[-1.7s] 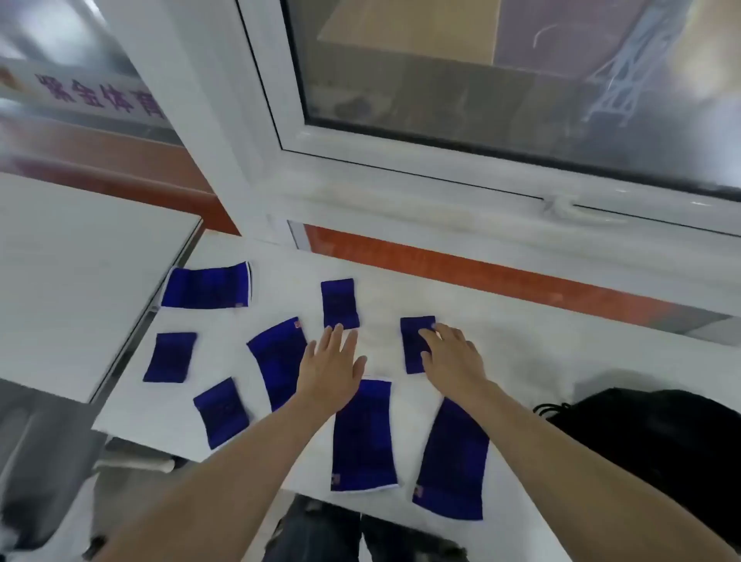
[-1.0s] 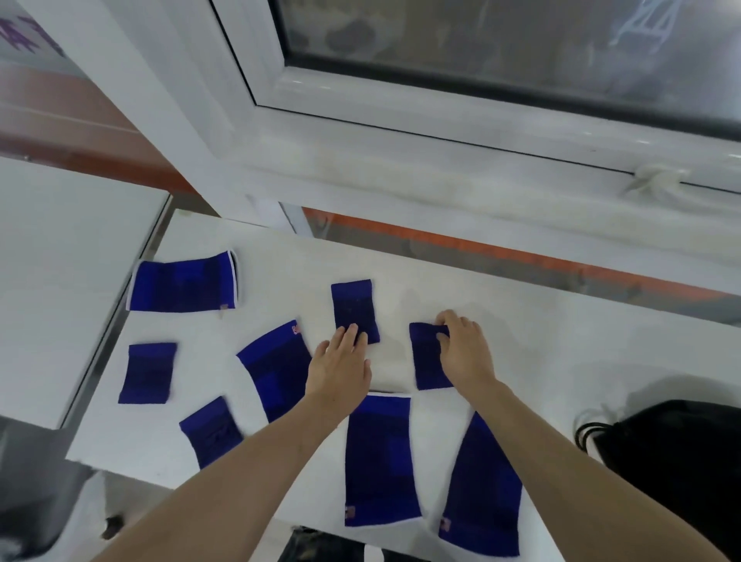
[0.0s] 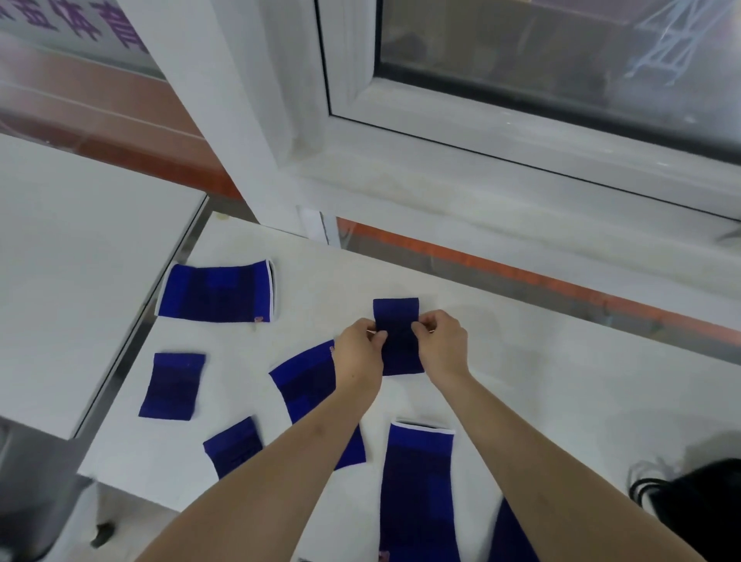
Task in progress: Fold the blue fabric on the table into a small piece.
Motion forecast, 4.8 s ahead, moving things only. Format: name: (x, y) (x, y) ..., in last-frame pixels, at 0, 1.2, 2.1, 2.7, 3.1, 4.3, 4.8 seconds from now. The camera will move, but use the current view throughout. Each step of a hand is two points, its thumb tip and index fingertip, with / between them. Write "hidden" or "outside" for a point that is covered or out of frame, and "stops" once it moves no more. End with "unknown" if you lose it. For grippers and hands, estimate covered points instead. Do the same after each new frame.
small blue fabric sleeve: (398, 336) (418, 353) stops
small blue fabric sleeve: (397, 333) (417, 357) stops
left hand: (377, 329)/(374, 326) (392, 362)/(402, 351) (400, 349)/(396, 345) (388, 389)/(406, 358) (398, 391)/(411, 352) (295, 458)/(293, 421) (160, 457)/(168, 420)
right hand: (418, 321)/(418, 321) (441, 373)/(435, 354) (437, 350)/(442, 356) (437, 369)/(437, 342) (436, 368)/(437, 337) (364, 426)/(364, 400) (243, 456)/(252, 431)

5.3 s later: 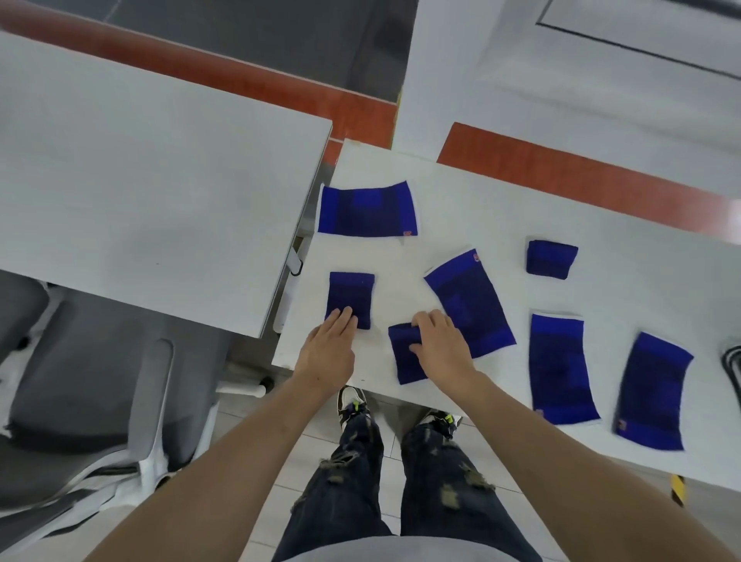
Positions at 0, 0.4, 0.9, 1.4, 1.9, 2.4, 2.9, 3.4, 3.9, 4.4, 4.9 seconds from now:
small blue fabric sleeve: (408, 352) (408, 343) (363, 312) (363, 313) (373, 307) (390, 282) (390, 328) (389, 327) (389, 317) stops
small blue fabric sleeve: (350, 299) (360, 309) (363, 310) (363, 312) (375, 303) (390, 284) (390, 329) (389, 327) (389, 317) stops
left hand: (347, 342)/(351, 308) (379, 338)/(376, 324) (339, 308)/(342, 304) (339, 307)/(337, 299) (359, 300)/(362, 296) (367, 298)/(373, 278) (373, 344)/(368, 320) (371, 327)/(368, 311) (371, 315)/(366, 303) (357, 334)/(378, 321) (364, 347)/(380, 322)
right hand: (413, 344)/(416, 324) (418, 329)/(420, 309) (380, 307)/(386, 302) (382, 309)/(387, 307) (385, 302)/(388, 287) (408, 297)/(408, 278) (397, 344)/(402, 327) (398, 321)/(406, 315) (404, 317)/(407, 300) (409, 323)/(409, 308) (406, 323)/(408, 308)

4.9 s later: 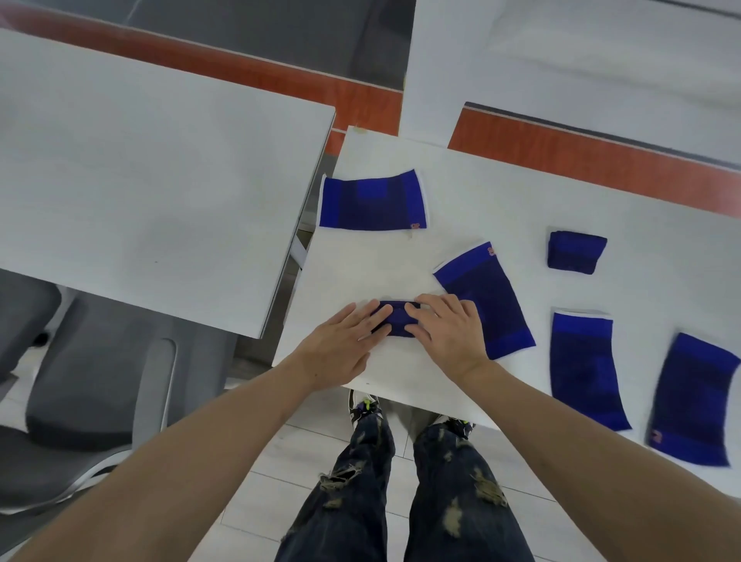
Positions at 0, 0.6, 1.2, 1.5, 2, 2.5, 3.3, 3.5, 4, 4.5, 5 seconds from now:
long blue fabric sleeve: (490, 299) (490, 299) (478, 300) (479, 301) (479, 272) (497, 255) (429, 227) (426, 224) (424, 228) (433, 221) (484, 197)
long blue fabric sleeve: (373, 203) (373, 203) (373, 203) (373, 203) (373, 203) (417, 210) (426, 231) (423, 228) (422, 230) (432, 222) (482, 204)
left hand: (367, 349)/(385, 322) (376, 351)/(387, 321) (432, 316)/(434, 293) (438, 306)/(436, 286) (384, 234)/(379, 212) (419, 252)/(425, 223) (404, 209)/(408, 194) (402, 205)/(407, 192) (405, 211)/(404, 190) (424, 187)/(429, 191) (444, 211)/(458, 194)
right hand: (414, 324)/(415, 307) (413, 323)/(411, 305) (498, 298)/(505, 280) (497, 300)/(505, 272) (504, 256)/(498, 255) (525, 237)/(522, 228) (461, 224)/(460, 217) (458, 222)/(457, 216) (448, 226)/(455, 227) (465, 211)/(467, 211) (525, 215)/(520, 194)

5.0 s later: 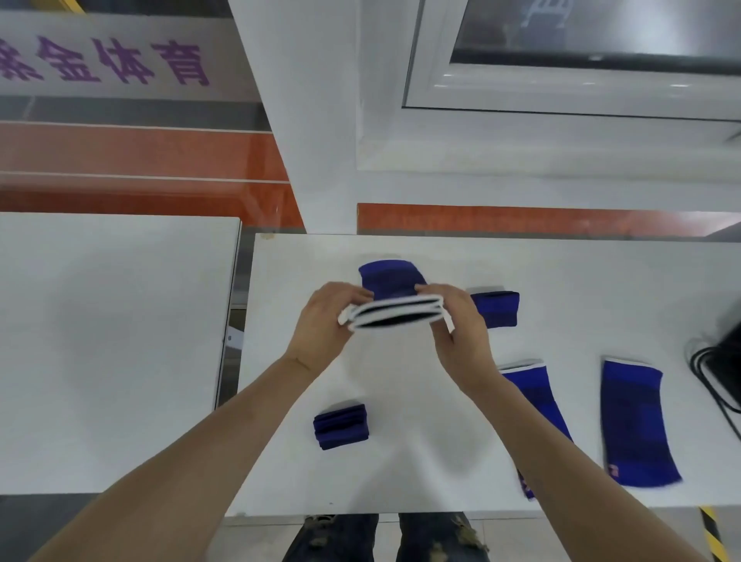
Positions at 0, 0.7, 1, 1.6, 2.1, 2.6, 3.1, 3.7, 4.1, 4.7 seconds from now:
long blue fabric sleeve: (394, 295) (399, 328) (402, 327) (405, 328) (406, 327) (398, 328) stops
long blue fabric sleeve: (394, 301) (399, 328) (402, 327) (405, 328) (406, 327) (398, 328) stops
long blue fabric sleeve: (535, 400) (535, 400) (535, 400) (535, 400) (535, 400) (532, 428) (532, 402) (553, 396) (547, 387) (546, 399)
long blue fabric sleeve: (636, 423) (636, 423) (636, 423) (636, 423) (636, 423) (636, 423) (633, 424) (678, 435) (634, 422) (572, 410)
left hand: (359, 317)/(368, 301) (378, 334)/(370, 331) (373, 341)/(378, 319) (399, 339)/(391, 303) (403, 340)/(395, 305) (517, 422)/(512, 394) (556, 447)/(544, 402) (600, 426)/(582, 394) (602, 426)/(593, 409) (543, 427)/(535, 396)
right hand: (433, 309)/(424, 290) (429, 323)/(431, 329) (425, 319)/(433, 328) (422, 341)/(423, 314) (445, 338)/(445, 321) (573, 413)/(573, 402) (645, 419)/(652, 399) (692, 419)/(690, 404) (666, 404)/(661, 381) (593, 407)/(586, 371)

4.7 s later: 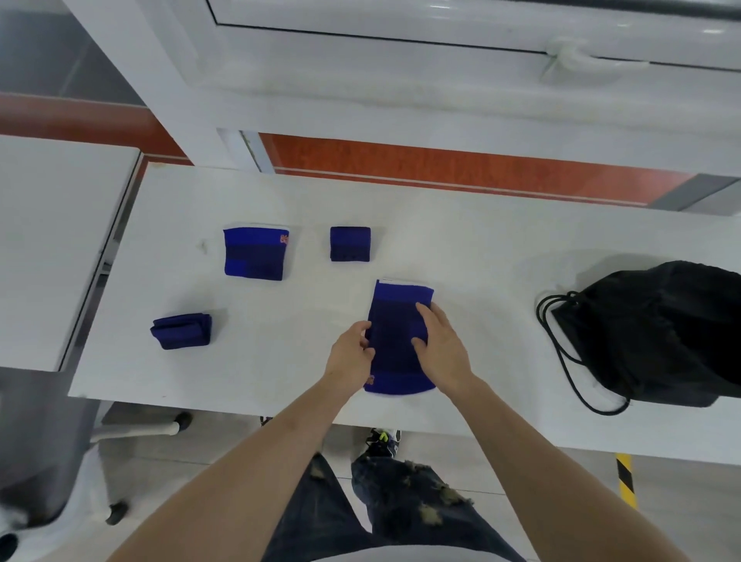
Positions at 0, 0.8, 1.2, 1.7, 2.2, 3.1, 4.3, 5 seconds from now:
long blue fabric sleeve: (397, 336) (393, 335) (393, 334) (396, 334) (398, 330) (400, 316) (404, 316) (398, 316)
long blue fabric sleeve: (399, 337) (394, 335) (394, 333) (397, 334) (398, 326) (400, 315) (404, 316) (398, 316)
left hand: (364, 347)/(368, 323) (358, 352)/(362, 332) (361, 351)/(362, 333) (374, 346)/(370, 324) (375, 343)/(375, 327) (371, 322)/(371, 320) (396, 326)/(394, 292) (323, 299)/(324, 277)
right hand: (419, 337)/(421, 304) (414, 336)/(416, 302) (411, 334)/(416, 301) (414, 336)/(416, 315) (437, 364)/(419, 340) (422, 315)/(427, 326) (412, 328)/(419, 298) (355, 255)/(357, 230)

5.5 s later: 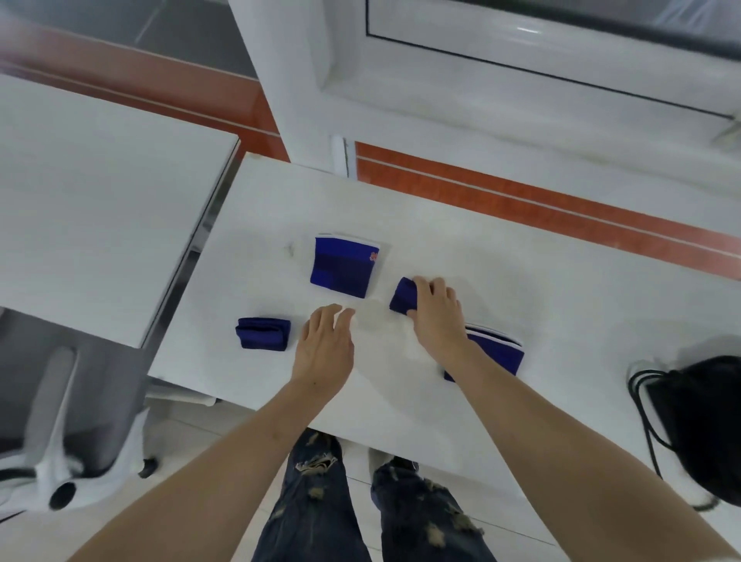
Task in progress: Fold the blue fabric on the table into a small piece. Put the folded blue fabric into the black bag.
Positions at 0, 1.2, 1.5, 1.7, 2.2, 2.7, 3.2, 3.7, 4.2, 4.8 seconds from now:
small blue fabric sleeve: (406, 297) (395, 361) (536, 439) (666, 517) outside outside outside outside outside outside
small blue fabric sleeve: (406, 297) (395, 361) (536, 439) (666, 517) outside outside outside hidden hidden hidden
small blue fabric sleeve: (264, 334) (326, 339) (461, 384) (588, 456) outside outside outside outside outside outside
small blue fabric sleeve: (264, 334) (326, 339) (461, 384) (588, 456) outside outside hidden hidden hidden hidden
left hand: (341, 337)/(346, 312) (308, 355)/(322, 323) (451, 398)/(452, 356) (570, 465)/(570, 411) outside outside outside outside outside outside
right hand: (412, 311)/(417, 281) (411, 366)/(409, 352) (564, 457)/(563, 432) (701, 547)/(707, 526) outside outside outside outside outside outside

